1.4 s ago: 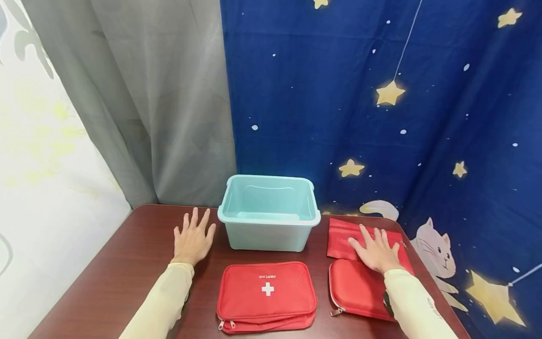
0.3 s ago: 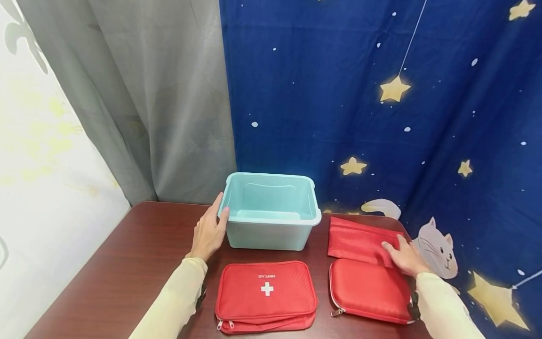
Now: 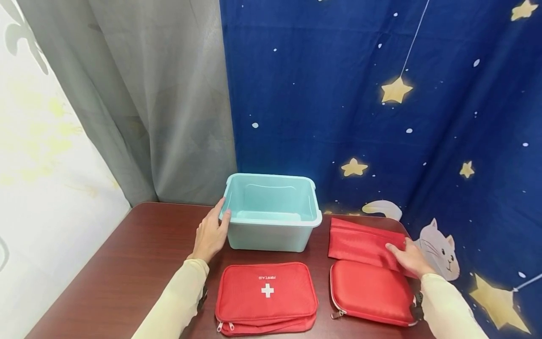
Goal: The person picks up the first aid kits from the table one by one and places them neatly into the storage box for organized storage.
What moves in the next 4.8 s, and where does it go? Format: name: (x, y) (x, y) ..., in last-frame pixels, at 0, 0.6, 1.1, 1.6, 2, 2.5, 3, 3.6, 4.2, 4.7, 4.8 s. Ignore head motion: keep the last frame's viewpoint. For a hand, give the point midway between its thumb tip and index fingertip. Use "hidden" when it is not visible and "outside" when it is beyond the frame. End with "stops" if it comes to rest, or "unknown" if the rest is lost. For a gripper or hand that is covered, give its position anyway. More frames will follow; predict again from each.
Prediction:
flat red zipper pouch: (366, 242) (367, 243) (367, 243) (366, 244) (364, 240) (364, 234) (366, 228) (371, 211) (371, 187) (368, 175) (365, 173)
right hand: (395, 241) (393, 257) (393, 257) (400, 251) (396, 246) (394, 236) (391, 224) (395, 206) (401, 182) (396, 169) (393, 166)

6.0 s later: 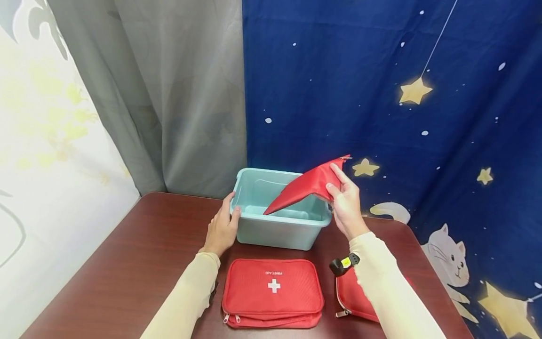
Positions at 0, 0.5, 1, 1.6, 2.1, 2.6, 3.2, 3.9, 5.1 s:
flat red zipper pouch: (308, 185) (293, 191) (304, 201) (307, 205) stops
right hand: (326, 173) (306, 178) (314, 189) (330, 191) (348, 201) (360, 214) (371, 230) (383, 244) (391, 270)

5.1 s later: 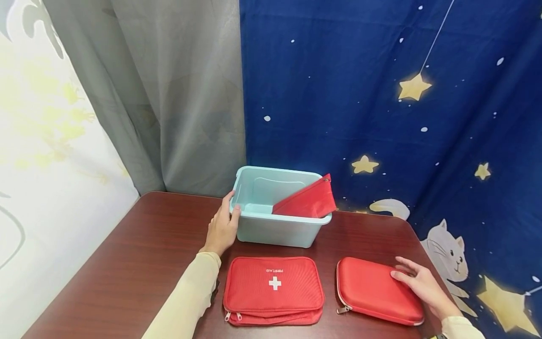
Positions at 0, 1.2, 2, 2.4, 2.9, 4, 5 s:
red hard-shell zipper case: (379, 290) (378, 289) (374, 289) (369, 290) (366, 296) (375, 279) (372, 240)
right hand: (390, 266) (392, 274) (389, 273) (389, 274) (393, 274) (405, 264) (403, 220)

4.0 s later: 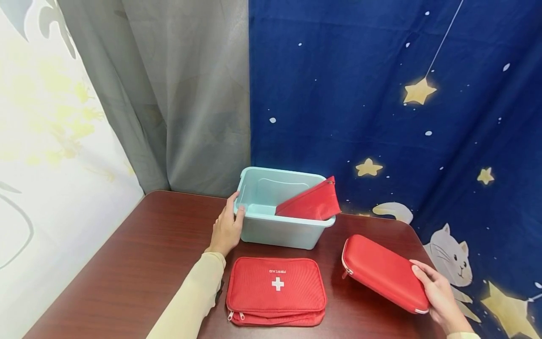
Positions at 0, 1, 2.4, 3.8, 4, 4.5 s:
red hard-shell zipper case: (385, 273) (382, 229) (358, 215) (330, 199) (328, 200) (321, 200)
right hand: (408, 266) (407, 222) (381, 204) (356, 186) (353, 186) (346, 182)

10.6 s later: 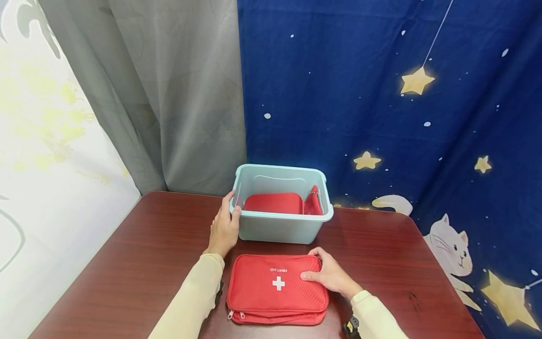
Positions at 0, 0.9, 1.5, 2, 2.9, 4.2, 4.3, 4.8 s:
red first aid bag with white cross: (278, 288) (278, 289) (277, 290) (287, 286) (295, 266) (300, 211) (300, 209) (299, 192)
right hand: (300, 267) (298, 265) (304, 261) (312, 255) (326, 235) (339, 192) (339, 189) (337, 175)

